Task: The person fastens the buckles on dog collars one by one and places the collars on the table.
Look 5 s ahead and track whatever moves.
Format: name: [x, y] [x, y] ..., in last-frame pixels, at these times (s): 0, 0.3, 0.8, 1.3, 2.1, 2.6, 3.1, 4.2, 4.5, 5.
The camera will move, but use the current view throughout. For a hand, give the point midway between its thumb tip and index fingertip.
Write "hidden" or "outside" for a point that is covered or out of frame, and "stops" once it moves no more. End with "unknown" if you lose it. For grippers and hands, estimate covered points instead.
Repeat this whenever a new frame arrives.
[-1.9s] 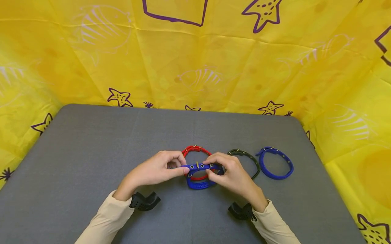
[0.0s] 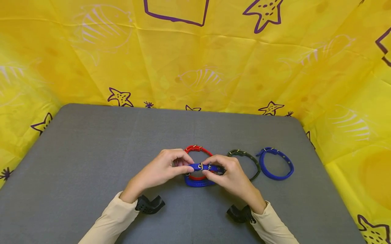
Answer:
blue dog collar with metal buckle: [200, 175] [201, 174] [202, 173] [203, 174] [195, 175] [191, 179] [190, 178] [188, 174] [190, 174] [193, 178]
left hand: [191, 171] [188, 170] [192, 171] [200, 173] [197, 170] [197, 167] [197, 169] [195, 166] [196, 164] [193, 166]

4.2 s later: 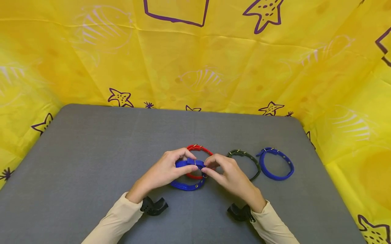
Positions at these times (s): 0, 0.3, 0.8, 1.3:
blue dog collar with metal buckle: [188, 175] [189, 174] [193, 179] [173, 171]
left hand: [195, 167] [196, 165] [192, 166] [173, 158]

